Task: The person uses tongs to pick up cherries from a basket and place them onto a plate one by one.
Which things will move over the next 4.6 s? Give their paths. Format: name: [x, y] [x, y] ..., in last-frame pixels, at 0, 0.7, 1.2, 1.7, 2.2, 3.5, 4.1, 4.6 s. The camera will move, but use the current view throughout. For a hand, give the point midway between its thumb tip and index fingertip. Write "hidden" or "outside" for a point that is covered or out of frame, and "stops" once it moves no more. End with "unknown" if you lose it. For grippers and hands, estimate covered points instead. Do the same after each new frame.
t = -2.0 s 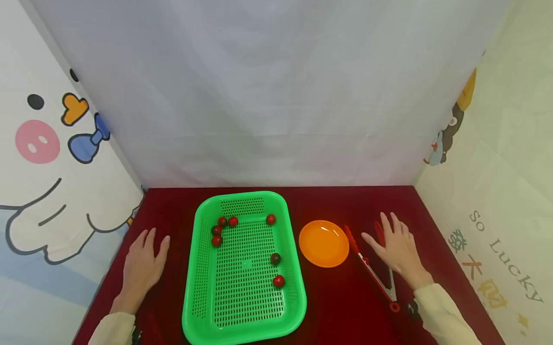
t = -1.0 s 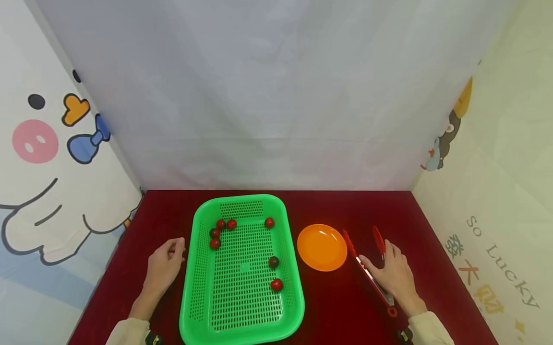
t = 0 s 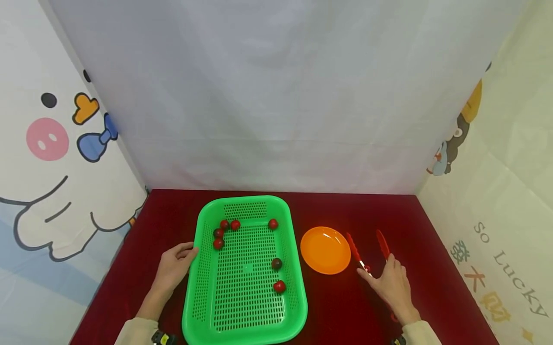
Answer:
red and steel tongs: [378, 272] [378, 272] [380, 270] [383, 266] [385, 260] [376, 245] [365, 243] [353, 239]
right hand: [365, 258] [365, 259] [368, 256] [370, 249] [370, 243] [358, 232] [348, 230] [336, 228]

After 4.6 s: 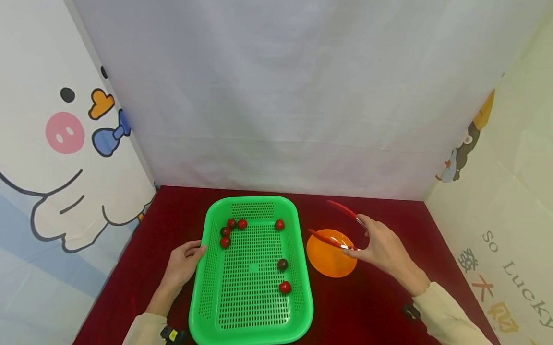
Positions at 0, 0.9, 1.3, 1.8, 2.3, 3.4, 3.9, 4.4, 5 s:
red and steel tongs: [360, 242] [338, 243] [327, 246] [319, 250] [310, 253] [303, 257] [303, 255] [301, 255] [304, 249]
right hand: [343, 231] [320, 237] [311, 242] [302, 250] [297, 260] [294, 264] [296, 263] [295, 259] [296, 258]

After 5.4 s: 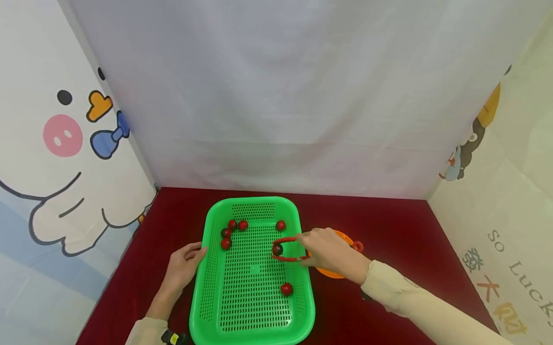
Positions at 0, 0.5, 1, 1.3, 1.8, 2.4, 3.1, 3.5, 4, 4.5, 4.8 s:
red and steel tongs: [310, 248] [317, 249] [324, 249] [330, 249] [345, 251] [359, 255] [369, 266] stops
dark red cherry: [277, 249] [278, 242] [284, 234] [291, 230] [311, 225] [331, 229] [342, 241] [344, 244] [346, 249] stops
right hand: [296, 252] [299, 247] [307, 243] [314, 243] [331, 244] [348, 250] [355, 258] [356, 261] stops

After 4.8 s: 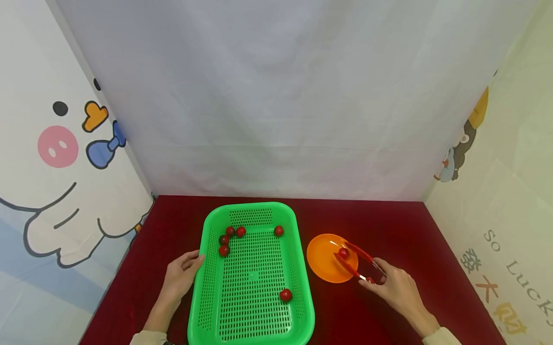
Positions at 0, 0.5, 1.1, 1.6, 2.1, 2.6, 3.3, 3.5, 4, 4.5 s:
red and steel tongs: [371, 272] [371, 267] [359, 258] [348, 255] [339, 256] [330, 258] [320, 267] [317, 268] [311, 274] [308, 278]
right hand: [357, 266] [354, 258] [344, 250] [332, 248] [323, 250] [314, 252] [304, 263] [300, 266] [297, 276] [300, 283]

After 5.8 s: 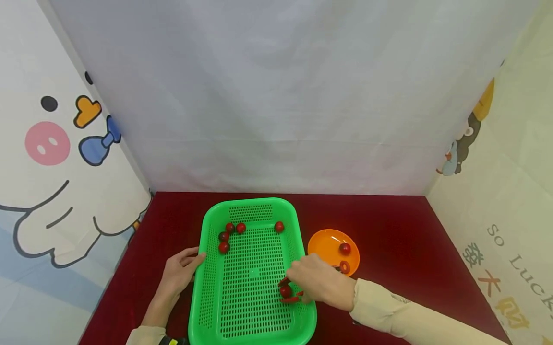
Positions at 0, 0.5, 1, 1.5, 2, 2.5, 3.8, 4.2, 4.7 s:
red and steel tongs: [308, 281] [310, 278] [313, 276] [316, 274] [320, 270] [332, 265] [365, 276] [368, 283] [369, 285]
bright red cherry: [286, 291] [281, 283] [277, 276] [275, 266] [281, 253] [296, 241] [338, 251] [341, 258] [341, 262]
right hand: [300, 284] [301, 284] [297, 277] [297, 269] [304, 262] [318, 258] [352, 269] [354, 275] [354, 278]

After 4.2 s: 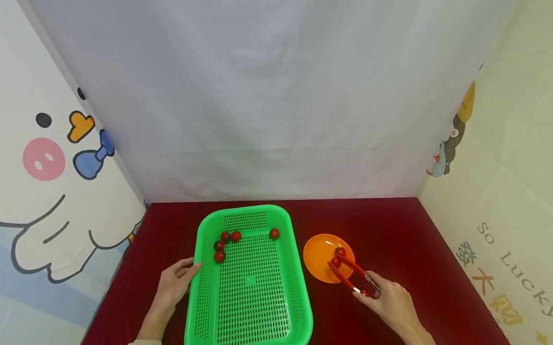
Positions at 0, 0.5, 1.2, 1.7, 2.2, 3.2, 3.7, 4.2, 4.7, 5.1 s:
red and steel tongs: [365, 286] [365, 288] [367, 289] [367, 285] [361, 274] [349, 253] [341, 244] [333, 241] [320, 238] [315, 236]
right hand: [351, 278] [351, 281] [352, 282] [352, 277] [346, 266] [333, 245] [327, 237] [318, 236] [304, 235] [298, 233]

